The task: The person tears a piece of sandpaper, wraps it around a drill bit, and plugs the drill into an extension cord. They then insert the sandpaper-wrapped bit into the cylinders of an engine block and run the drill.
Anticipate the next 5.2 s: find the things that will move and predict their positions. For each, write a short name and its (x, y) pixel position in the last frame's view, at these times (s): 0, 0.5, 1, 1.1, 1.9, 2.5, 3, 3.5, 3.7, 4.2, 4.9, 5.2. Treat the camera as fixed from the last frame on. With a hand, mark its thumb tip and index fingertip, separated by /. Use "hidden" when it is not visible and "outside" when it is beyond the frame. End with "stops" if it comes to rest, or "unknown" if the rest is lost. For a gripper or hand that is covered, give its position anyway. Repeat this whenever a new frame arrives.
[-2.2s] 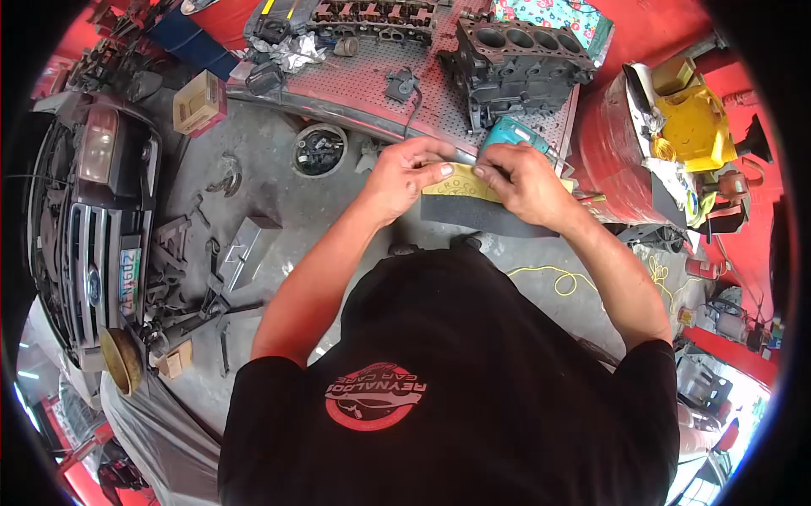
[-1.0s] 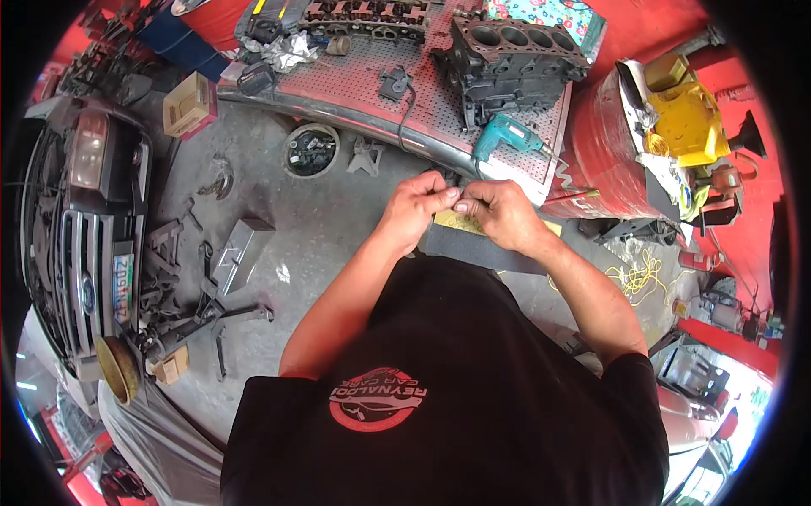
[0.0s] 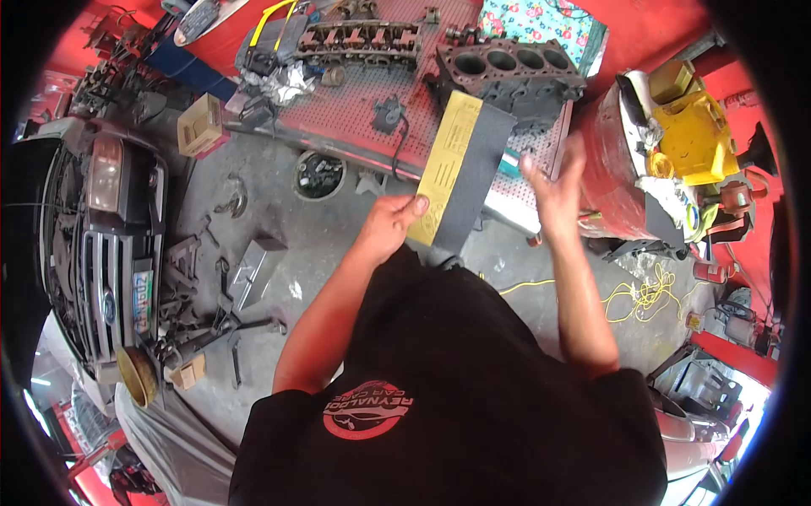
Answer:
dark sandpaper sheet with yellow back: (461, 171) (479, 143) (462, 145) (468, 149) (488, 153) (497, 176) (500, 167) (491, 176) (488, 167) (468, 159) (470, 173) (471, 181)
left hand: (426, 200)/(433, 206) (450, 141)/(442, 125) (443, 135)/(453, 147) (437, 136)/(437, 126) (484, 170)/(444, 108) (490, 189)/(497, 148) (486, 191)/(489, 151) (475, 192)/(485, 154) (458, 177)/(470, 147) (454, 177)/(460, 147) (451, 179)/(454, 161) (453, 180)/(451, 168)
right hand: (523, 157)/(569, 136) (488, 168)/(482, 158) (491, 157)/(484, 139) (503, 164)/(499, 150) (496, 192)/(472, 148) (521, 188)/(518, 135) (521, 176)/(524, 146) (524, 189)/(511, 170) (532, 186)/(520, 166) (504, 176)/(502, 157) (485, 175)/(482, 153) (479, 178)/(465, 165)

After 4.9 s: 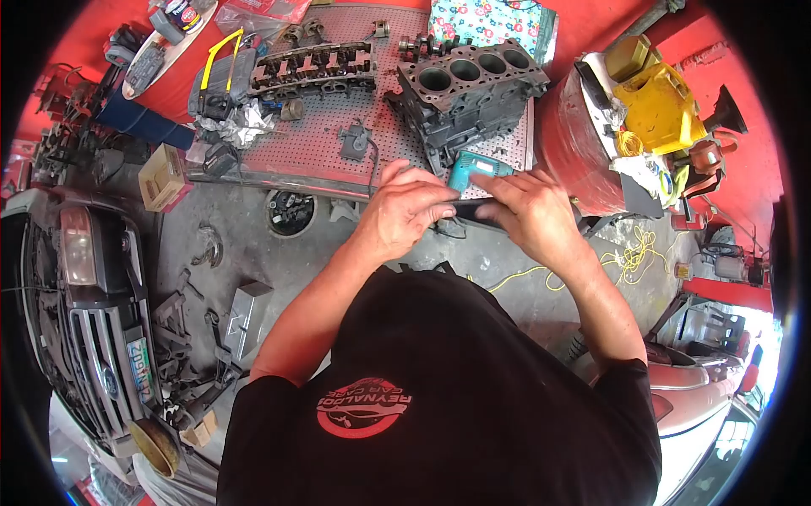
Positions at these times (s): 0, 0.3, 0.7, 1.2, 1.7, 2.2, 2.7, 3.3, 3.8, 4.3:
dark sandpaper sheet with yellow back: (469, 207) (471, 215) (466, 206) (479, 236) (459, 213) (473, 195) (482, 185) (463, 162) (447, 167) (433, 205)
left hand: (451, 216)/(450, 197) (453, 217)/(449, 205) (417, 211)/(410, 197) (462, 239)/(438, 236) (441, 165)/(460, 155) (474, 137)/(462, 123) (456, 133)/(447, 127) (424, 103)/(420, 127) (391, 105)/(398, 133) (419, 123)/(423, 124)
right hand: (484, 208)/(480, 187) (478, 210)/(464, 201) (522, 212)/(520, 198) (517, 209)/(515, 200) (502, 178)/(498, 176) (511, 148)/(508, 150) (505, 154)/(499, 124) (524, 133)/(502, 134) (499, 133)/(488, 148) (478, 136)/(493, 109)

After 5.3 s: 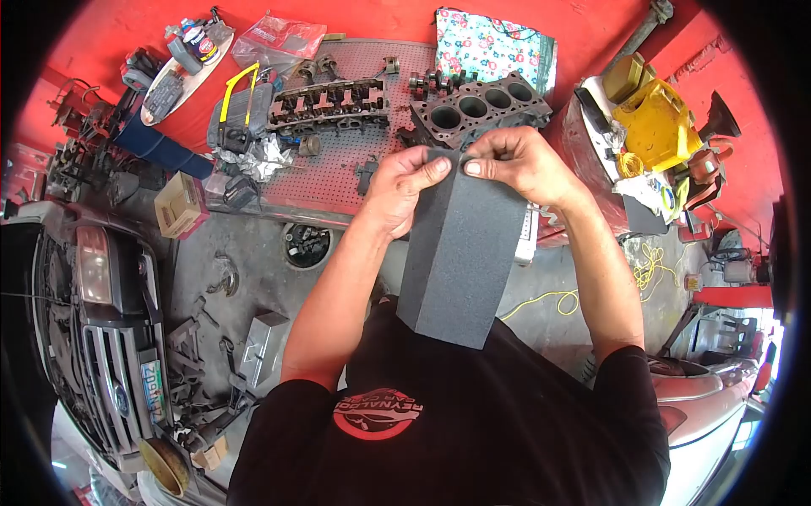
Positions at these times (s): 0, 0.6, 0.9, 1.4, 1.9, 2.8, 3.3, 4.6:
dark sandpaper sheet with yellow back: (461, 250) (467, 264) (471, 265) (467, 269) (467, 270) (485, 263) (494, 269) (503, 230)
left hand: (447, 159)/(451, 163) (439, 175)/(446, 186) (444, 177)/(448, 191) (441, 183)/(451, 192) (445, 188)/(451, 196) (446, 191)/(458, 192) (452, 206)/(451, 220) (441, 220)/(439, 227)
right hand: (470, 168)/(468, 163) (487, 191)/(490, 184) (492, 203)/(489, 198) (490, 215)/(489, 209) (497, 223)/(492, 217) (503, 222)/(501, 216) (515, 230)/(516, 218) (506, 246)/(507, 251)

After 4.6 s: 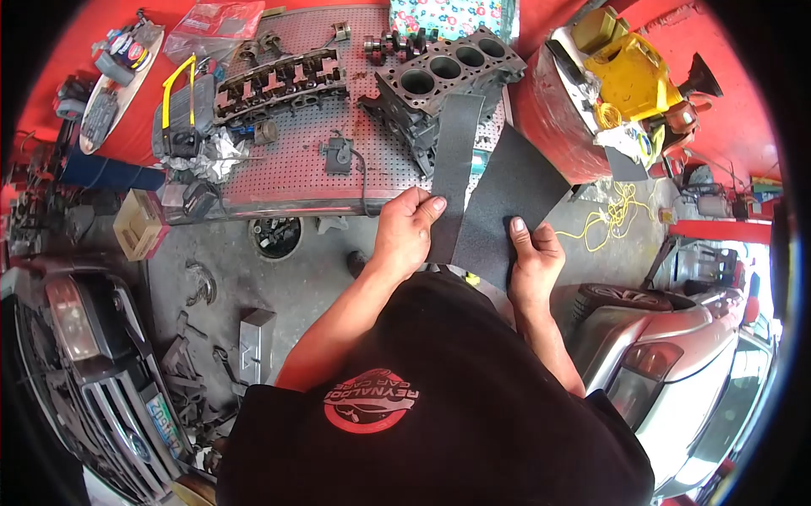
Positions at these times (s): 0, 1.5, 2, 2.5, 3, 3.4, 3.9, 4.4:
dark sandpaper sheet with yellow back: (507, 205) (599, 106) (599, 106) (599, 106) (599, 106) hidden hidden hidden
narrow dark sandpaper strip: (452, 177) (485, 180) (457, 166) (408, 144) (457, 192) (463, 159) (458, 154) (458, 154)
teal electric drill: hidden (511, 134) (481, 159) (469, 170) (557, 180) (505, 218) (516, 260) (463, 182)
black drill power cord: (364, 183) (364, 183) (364, 183) (364, 183) (364, 183) (351, 204) (341, 222) (333, 234)
left hand: (441, 203)/(439, 210) (523, 166)/(516, 158) (509, 133)/(506, 130) (461, 106)/(456, 95) (480, 178)/(468, 164) (503, 172)/(496, 152) (486, 290)/(484, 265) (446, 213)/(452, 197)
right hand: (515, 223)/(516, 228) (571, 131)/(568, 128) (500, 154)/(486, 174) (488, 153)/(493, 157) (573, 152)/(550, 144) (523, 197)/(507, 190) (539, 240)/(520, 234) (432, 244)/(430, 248)

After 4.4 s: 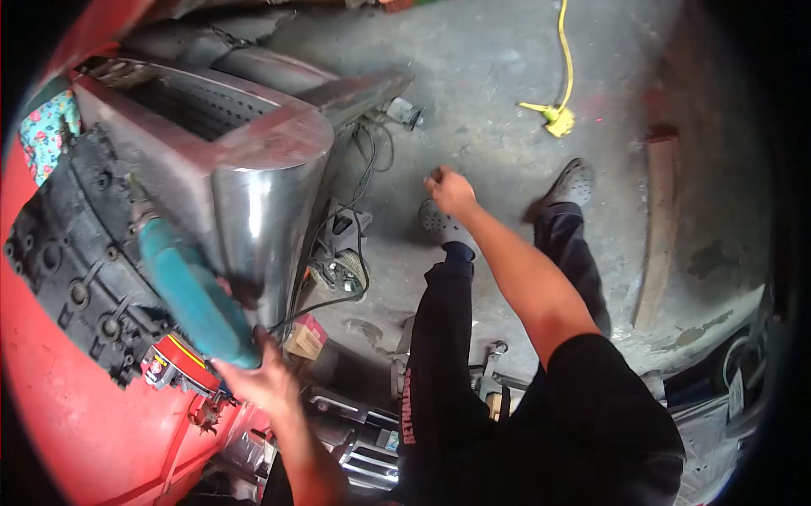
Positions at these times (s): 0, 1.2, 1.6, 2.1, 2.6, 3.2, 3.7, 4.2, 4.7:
teal electric drill: (193, 291) (167, 351) stops
black drill power cord: (361, 247) (428, 380) (449, 324) (367, 389) (375, 393) (372, 425) (352, 454) (396, 388) (402, 437)
left hand: (258, 329)/(222, 327) (235, 364)/(229, 366) (204, 381)/(205, 378) (245, 485)/(250, 481) (274, 500)/(278, 498) (248, 488)/(253, 496) outside outside outside
right hand: (422, 181)/(435, 177) (478, 402)/(457, 411) (499, 342)/(490, 350) (350, 444)/(354, 414) outside outside/(312, 489) (345, 436)/(339, 432) (375, 317)/(375, 304) (289, 477)/(284, 463)

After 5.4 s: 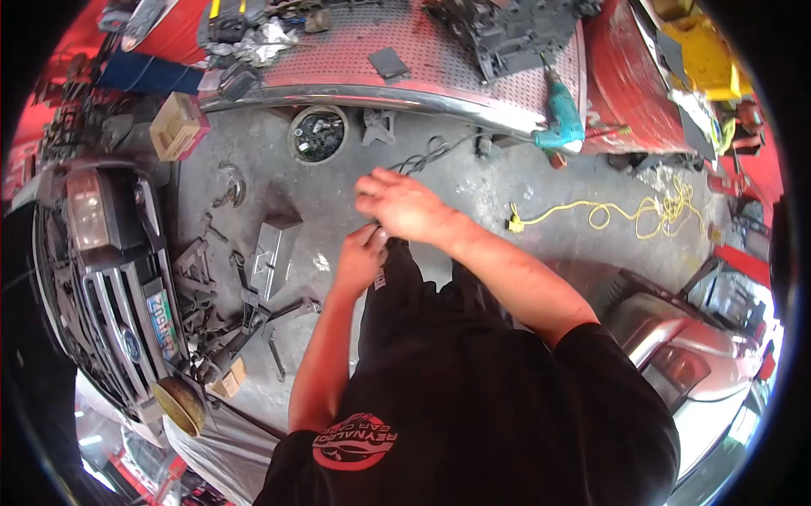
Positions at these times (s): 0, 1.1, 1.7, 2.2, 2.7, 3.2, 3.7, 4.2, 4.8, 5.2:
black drill power cord: (408, 167) (403, 186) (413, 174) (392, 233) (297, 261) (333, 257) (288, 244) (345, 264) (284, 363) (273, 350)
left hand: (385, 230)/(386, 244) (423, 174)/(413, 189) (418, 186)/(418, 201) (260, 257)/(273, 285) (205, 381)/(211, 400) (305, 341)/(305, 343) (285, 316)/(273, 298) (317, 348)/(312, 355) (278, 424)/(272, 427) (276, 412)/(267, 405)
right hand: (379, 217)/(367, 207) (348, 273)/(353, 270) (339, 233)/(325, 213) (523, 132)/(511, 140) (484, 84)/(478, 90) (421, 143)/(424, 147) (340, 157)/(335, 167) (426, 32)/(441, 58) (255, 379)/(251, 393) (232, 344)/(254, 344)

